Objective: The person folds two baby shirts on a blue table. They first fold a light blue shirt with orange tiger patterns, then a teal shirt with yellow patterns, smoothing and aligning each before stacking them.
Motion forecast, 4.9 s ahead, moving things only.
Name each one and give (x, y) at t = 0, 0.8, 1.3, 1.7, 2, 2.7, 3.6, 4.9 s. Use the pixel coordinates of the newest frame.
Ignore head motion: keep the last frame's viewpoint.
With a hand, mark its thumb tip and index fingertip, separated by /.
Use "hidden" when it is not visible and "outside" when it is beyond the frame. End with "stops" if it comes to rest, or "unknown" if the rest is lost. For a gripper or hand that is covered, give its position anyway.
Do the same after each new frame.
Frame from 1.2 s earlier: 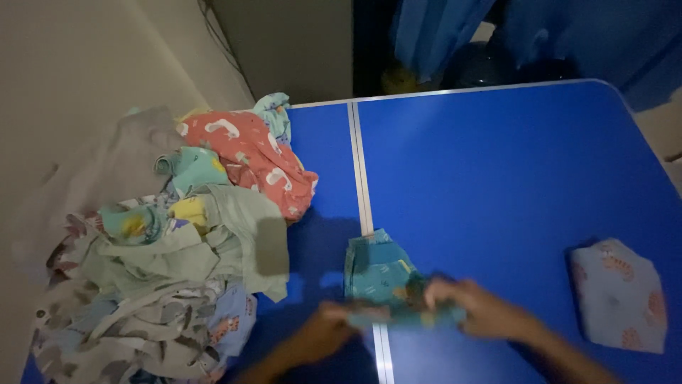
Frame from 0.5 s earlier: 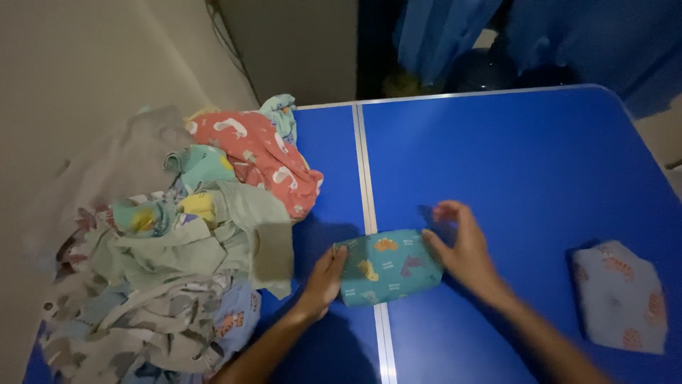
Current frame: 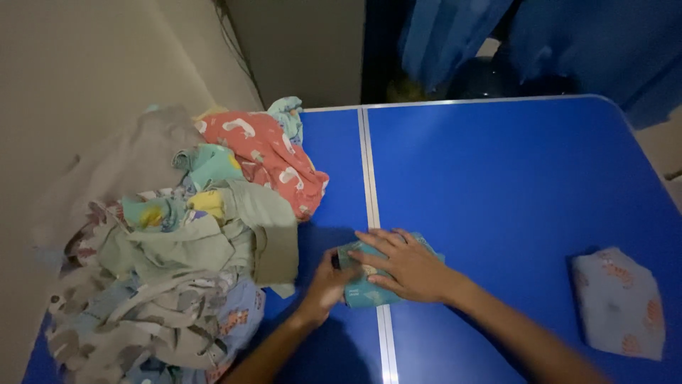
teal patterned baby shirt: (386, 271) (404, 273) (494, 264) (647, 298) (649, 299) (500, 272) (435, 319) (423, 277)
light blue tiger-print shirt: (619, 303) (619, 303) (619, 303) hidden hidden hidden (423, 237) hidden
left hand: (359, 266)/(349, 251) (363, 261)/(345, 238) (483, 271)/(455, 227) (626, 300)/(628, 257) (628, 304)/(630, 265) (494, 269)/(465, 230) (434, 264)/(431, 259) (402, 279)/(389, 272)
right hand: (368, 280)/(353, 251) (390, 272)/(399, 250) (513, 241)/(495, 255) (675, 277)/(666, 294) outside/(679, 293) (545, 258)/(536, 246) (450, 298)/(435, 271) (437, 279)/(450, 241)

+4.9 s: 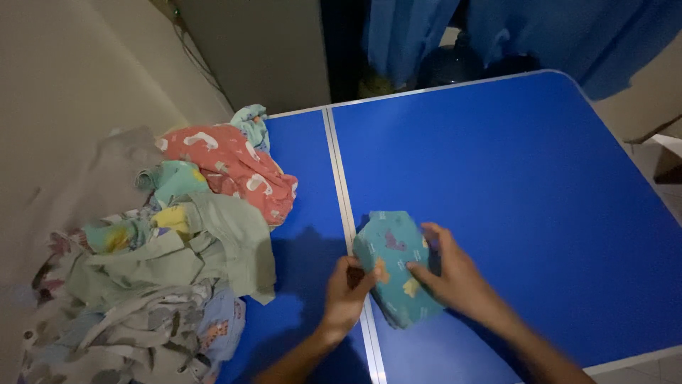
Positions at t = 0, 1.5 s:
teal patterned baby shirt: (396, 267) (434, 287)
left hand: (377, 272)/(365, 267) (397, 287)/(402, 277)
right hand: (408, 267)/(417, 229) (434, 323)/(410, 289)

